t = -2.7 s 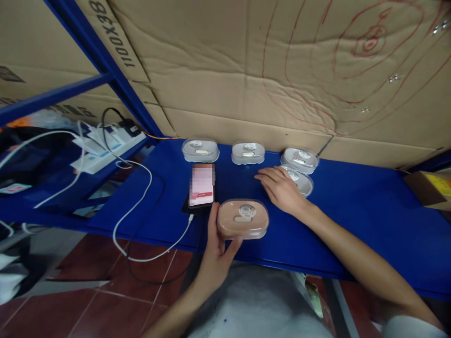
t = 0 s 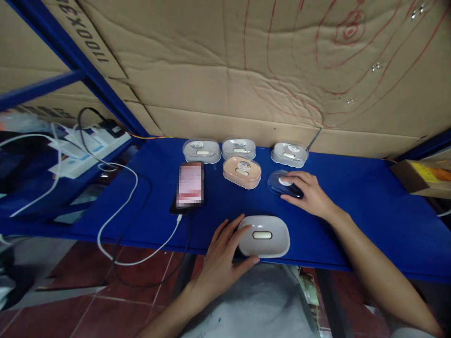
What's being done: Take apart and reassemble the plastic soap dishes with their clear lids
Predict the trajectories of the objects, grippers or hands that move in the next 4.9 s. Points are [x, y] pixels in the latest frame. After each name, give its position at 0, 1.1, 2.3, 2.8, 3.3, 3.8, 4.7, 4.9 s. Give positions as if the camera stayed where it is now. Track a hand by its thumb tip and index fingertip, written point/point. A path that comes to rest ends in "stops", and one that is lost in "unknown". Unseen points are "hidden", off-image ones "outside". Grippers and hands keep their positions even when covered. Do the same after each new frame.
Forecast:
peach slotted soap dish tray: [242, 174] [242, 174] [235, 199] [231, 199] [231, 205] [230, 192] stops
clear soap dish lid: [242, 169] [242, 169] [235, 194] [228, 192] [243, 171] [247, 169] stops
cream soap dish base: hidden hidden hidden hidden [235, 215] [230, 218] [222, 238] [227, 233]
gray slotted soap dish tray: [263, 236] [277, 197] [281, 208] stops
clear soap dish lid: [285, 184] [290, 175] stops
cream soap dish base: [262, 236] [272, 238] [273, 229] stops
left hand: [254, 254]/[251, 225] [268, 258]/[270, 236] [236, 214]/[217, 188] [229, 211]/[208, 186] [228, 219]/[205, 193] [231, 224]/[210, 196] [234, 254]/[240, 243] [244, 248]/[249, 239]
right hand: [283, 195]/[281, 180] [280, 208]/[275, 195] [238, 211]/[224, 186] [234, 201]/[225, 184] [244, 182]/[240, 169] [234, 204]/[234, 196] [289, 217]/[282, 205] [295, 212]/[287, 204]

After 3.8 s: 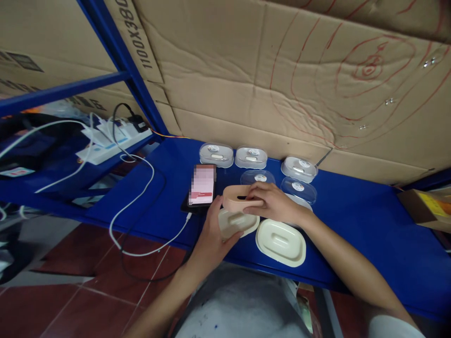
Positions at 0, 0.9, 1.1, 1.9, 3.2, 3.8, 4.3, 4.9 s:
cream soap dish base: [238, 223] [229, 241] [234, 237] [230, 233] stops
gray slotted soap dish tray: [300, 203] [300, 203] [300, 203] [293, 229] [284, 245] [275, 243] [276, 236] [304, 209]
clear soap dish lid: [299, 190] [299, 190] [299, 190] [299, 190] [285, 241] [277, 239] [278, 233] [305, 204]
cream soap dish base: [281, 242] [281, 242] [281, 242] [281, 242] [259, 235] hidden hidden hidden
left hand: [238, 229]/[222, 199] [238, 260]/[246, 250] [248, 255]/[254, 247] [259, 270]/[267, 252] [260, 238]/[276, 226] [256, 246]/[267, 225] [258, 244]/[267, 222] [257, 263]/[265, 234]
right hand: [244, 210]/[244, 202] [295, 231]/[289, 217] [301, 226]/[294, 217] [296, 254]/[297, 238] [294, 272]/[288, 240] [283, 267]/[282, 237] [286, 260]/[285, 233] [310, 225]/[312, 202]

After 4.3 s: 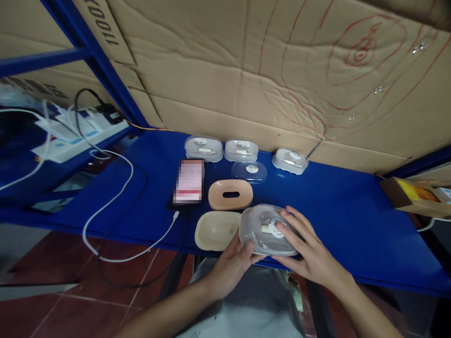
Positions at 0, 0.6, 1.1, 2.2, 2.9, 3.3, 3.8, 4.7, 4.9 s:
peach slotted soap dish tray: [230, 194] [230, 194] [230, 194] [232, 210] [231, 210] [235, 211] [238, 215] [267, 194] [279, 190]
clear soap dish lid: [249, 171] [249, 171] [249, 171] [249, 171] [249, 171] [249, 171] [263, 190] [268, 190] [280, 186]
cream soap dish base: [219, 231] [219, 231] [237, 236] [224, 225] [232, 211] [235, 211] [238, 215] hidden hidden
gray slotted soap dish tray: [268, 232] [293, 201] [309, 192] stops
clear soap dish lid: [270, 228] [295, 197] [310, 189] stops
left hand: [250, 241]/[259, 217] [249, 260]/[257, 230] [233, 252]/[245, 225] [209, 208]/[219, 196] [211, 204]/[224, 199] [211, 201]/[227, 198] [215, 205]/[232, 200] [234, 221]/[236, 203] [241, 228]/[246, 217]
right hand: [278, 253]/[277, 228] [301, 217]/[303, 194] [260, 212]/[249, 195] [255, 233]/[244, 231] [249, 236]/[235, 227] [259, 194]/[255, 175] [256, 205]/[258, 180] [271, 206]/[266, 184] [288, 199]/[282, 181]

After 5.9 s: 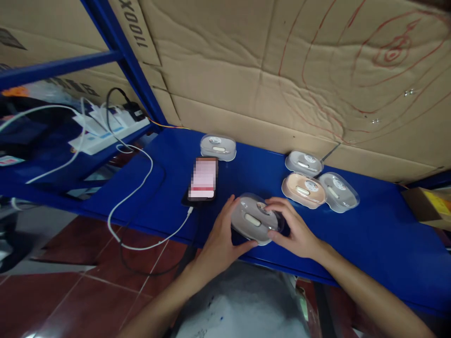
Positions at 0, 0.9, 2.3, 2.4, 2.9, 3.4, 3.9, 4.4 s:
gray slotted soap dish tray: [253, 221] [255, 212] [265, 182] [265, 182] [264, 182] [243, 215] [240, 214] [246, 219]
clear soap dish lid: [258, 214] [258, 160] [258, 160] [258, 160] [258, 160] [258, 160] [258, 160] [257, 170]
cream soap dish base: hidden [251, 216] [256, 233] [253, 230] [244, 225] [243, 215] [241, 214] [245, 219]
left hand: [254, 240]/[239, 199] [253, 239]/[236, 198] [242, 250]/[243, 247] [243, 246]/[242, 240] [236, 223]/[240, 209] [221, 208]/[235, 200] [229, 211]/[230, 199] [233, 215]/[236, 203]
right hand: [267, 234]/[265, 211] [261, 226]/[253, 213] [260, 211]/[254, 194] [256, 227]/[247, 206] [272, 195]/[262, 184] [249, 235]/[238, 229] [263, 185]/[256, 172] [255, 182]/[254, 165]

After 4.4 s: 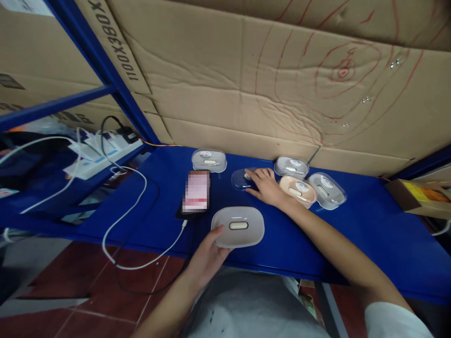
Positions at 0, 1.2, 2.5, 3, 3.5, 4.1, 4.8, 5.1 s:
peach slotted soap dish tray: [297, 192] [297, 192] [297, 192] [284, 207] [276, 234] [269, 229] [264, 227] [271, 215]
clear soap dish lid: [299, 189] [299, 189] [299, 189] [285, 203] [283, 202] [295, 188] stops
cream soap dish base: hidden hidden hidden hidden [276, 236] [270, 231] [264, 245] [263, 243]
gray slotted soap dish tray: [238, 226] [236, 229] [241, 190] [246, 187] stops
clear soap dish lid: [247, 178] [236, 225] [242, 186] [246, 184] stops
left hand: [225, 224]/[229, 212] [216, 214]/[233, 213] [226, 222]/[234, 212] [242, 235]/[245, 225] [262, 268]/[257, 227] [256, 256]/[260, 233] [258, 254]/[245, 217] [257, 254]/[252, 221]
right hand: [246, 189]/[244, 174] [238, 256]/[233, 219] [240, 206]/[239, 178] [282, 220]/[271, 196] [278, 217]/[272, 196] [276, 215]/[269, 209] [270, 242]/[263, 233] [276, 231]/[269, 222]

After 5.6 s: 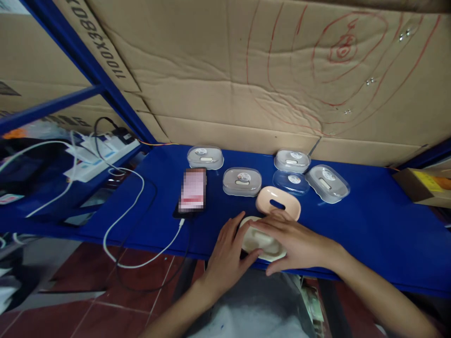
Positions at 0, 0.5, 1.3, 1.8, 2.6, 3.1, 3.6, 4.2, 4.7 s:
peach slotted soap dish tray: [278, 204] [291, 206] [292, 212] stops
cream soap dish base: [263, 238] [283, 264] stops
gray slotted soap dish tray: [292, 162] [292, 162] [281, 158] [228, 246] [228, 252] [220, 248] [219, 246] [221, 242] [241, 210]
clear soap dish lid: [292, 159] [292, 159] [282, 154] [228, 216] [243, 190] stops
cream soap dish base: hidden hidden hidden [229, 242] [229, 250] [227, 247] [224, 245] [214, 264] [232, 253]
left hand: [258, 251]/[253, 223] [263, 261]/[263, 233] [257, 257]/[252, 222] [227, 260]/[208, 222] [228, 271]/[204, 231] [223, 267]/[201, 228] [219, 263]/[201, 226] [222, 262]/[198, 226] [226, 272]/[221, 237]
right hand: [266, 268]/[249, 223] [287, 197]/[273, 189] [278, 172]/[280, 147] [231, 248]/[223, 205] [241, 214]/[230, 202] [228, 275]/[215, 251] [224, 275]/[210, 229] [226, 270]/[214, 234] [238, 231]/[230, 207]

